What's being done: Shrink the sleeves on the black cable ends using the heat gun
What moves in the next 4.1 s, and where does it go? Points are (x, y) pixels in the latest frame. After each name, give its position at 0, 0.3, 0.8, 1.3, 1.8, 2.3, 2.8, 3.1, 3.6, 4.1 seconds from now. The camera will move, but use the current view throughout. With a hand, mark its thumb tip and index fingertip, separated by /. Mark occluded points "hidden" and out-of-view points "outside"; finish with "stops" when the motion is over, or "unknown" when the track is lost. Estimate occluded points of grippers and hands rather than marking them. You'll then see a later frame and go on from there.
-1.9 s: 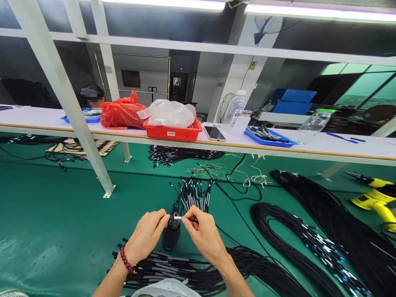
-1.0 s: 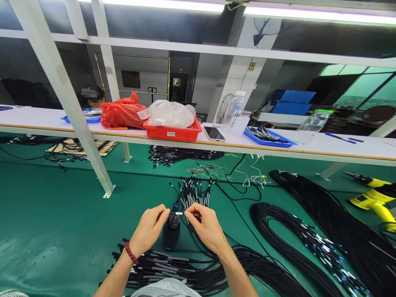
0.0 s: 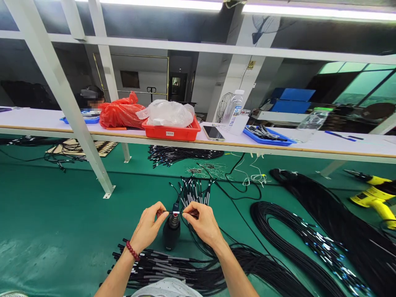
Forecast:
right hand: (185, 213)/(184, 216) (186, 214)/(183, 214) (186, 215)/(183, 218) (186, 215)/(183, 221) (185, 216)/(184, 219) (185, 215)/(186, 218) (185, 218)/(186, 223) (185, 217)/(188, 227) (185, 212)/(187, 221) (185, 209)/(189, 223)

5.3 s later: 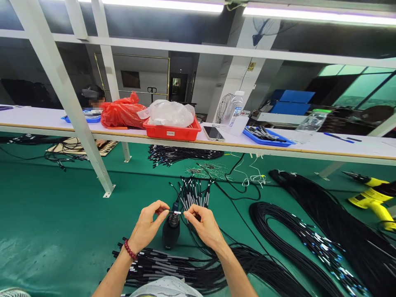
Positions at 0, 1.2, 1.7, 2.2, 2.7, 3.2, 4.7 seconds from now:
left hand: (169, 210)/(170, 213) (167, 209)/(166, 219) (168, 210)/(169, 211) (168, 211)/(169, 212) (168, 209)/(163, 222) (167, 213)/(168, 214) (169, 212)/(170, 216)

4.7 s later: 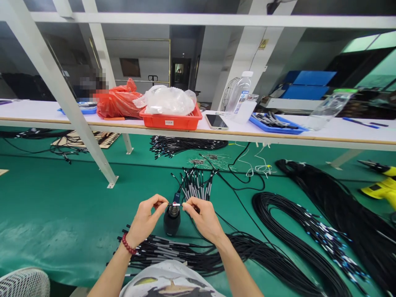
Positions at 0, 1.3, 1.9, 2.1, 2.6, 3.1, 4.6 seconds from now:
black cable with white sleeve: (176, 205) (177, 204) (176, 204) (176, 206) (178, 211) (187, 225) hidden
left hand: (167, 203)/(169, 207) (168, 203)/(169, 204) (168, 202)/(168, 207) (167, 203)/(167, 208) (170, 212)/(169, 219) (178, 226)/(177, 236) (146, 237)/(151, 237)
right hand: (183, 202)/(185, 214) (184, 203)/(187, 214) (183, 202)/(185, 214) (183, 202)/(185, 216) (186, 208)/(189, 223) (196, 228)/(195, 236) (197, 244)/(194, 241)

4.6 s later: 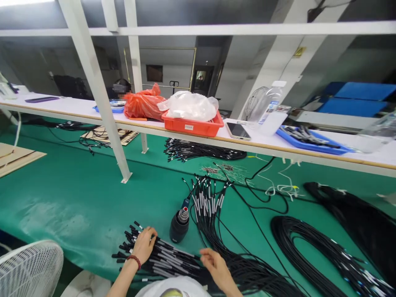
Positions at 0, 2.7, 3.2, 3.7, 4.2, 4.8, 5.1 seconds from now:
black cable with white sleeve: hidden hidden hidden (198, 239) (178, 240) (175, 248) (179, 246)

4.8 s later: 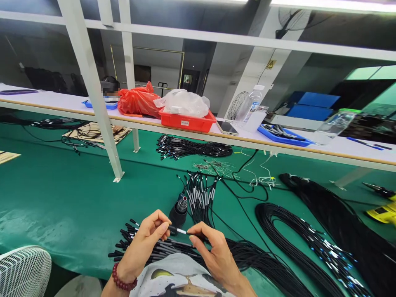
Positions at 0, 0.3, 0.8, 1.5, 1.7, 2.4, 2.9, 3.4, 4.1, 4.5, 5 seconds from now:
black cable with white sleeve: (181, 231) (184, 229) (187, 225) (189, 199) (188, 197) (187, 195) (187, 196) (187, 196) (188, 198) (187, 198) (204, 188)
left hand: (170, 220)/(170, 226) (173, 223)/(172, 236) (176, 217)/(172, 235) (183, 193)/(182, 199) (181, 192)/(181, 197) (181, 194)/(181, 195) (180, 194)/(182, 196) (180, 194)/(181, 196) (180, 190)/(179, 197) (180, 192)/(179, 193) (170, 186)/(169, 183)
right hand: (192, 234)/(188, 236) (194, 230)/(192, 239) (196, 223)/(195, 233) (197, 200)/(197, 207) (196, 197)/(196, 204) (195, 196)/(195, 202) (196, 197)/(195, 203) (195, 197)/(194, 202) (196, 198)/(198, 208) (197, 200)/(195, 208) (209, 188)/(206, 190)

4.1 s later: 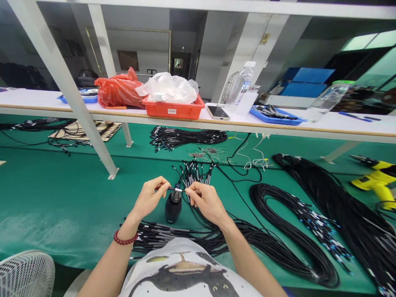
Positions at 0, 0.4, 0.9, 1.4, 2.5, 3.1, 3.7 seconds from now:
black cable with white sleeve: (178, 190) (177, 190) (196, 177) hidden hidden hidden hidden
black cable with white sleeve: hidden hidden hidden hidden (216, 192) (174, 215) (176, 214)
left hand: (170, 183)/(170, 190) (170, 184)/(170, 185) (160, 179)/(160, 176) (149, 199)/(148, 202) (161, 194)/(162, 188) (168, 205)/(169, 208) (168, 205)/(167, 213)
right hand: (186, 189)/(189, 199) (187, 191)/(186, 198) (201, 177)/(199, 179) (181, 184)/(181, 183) (218, 202)/(213, 198) (196, 231)/(191, 229) (185, 213)/(188, 224)

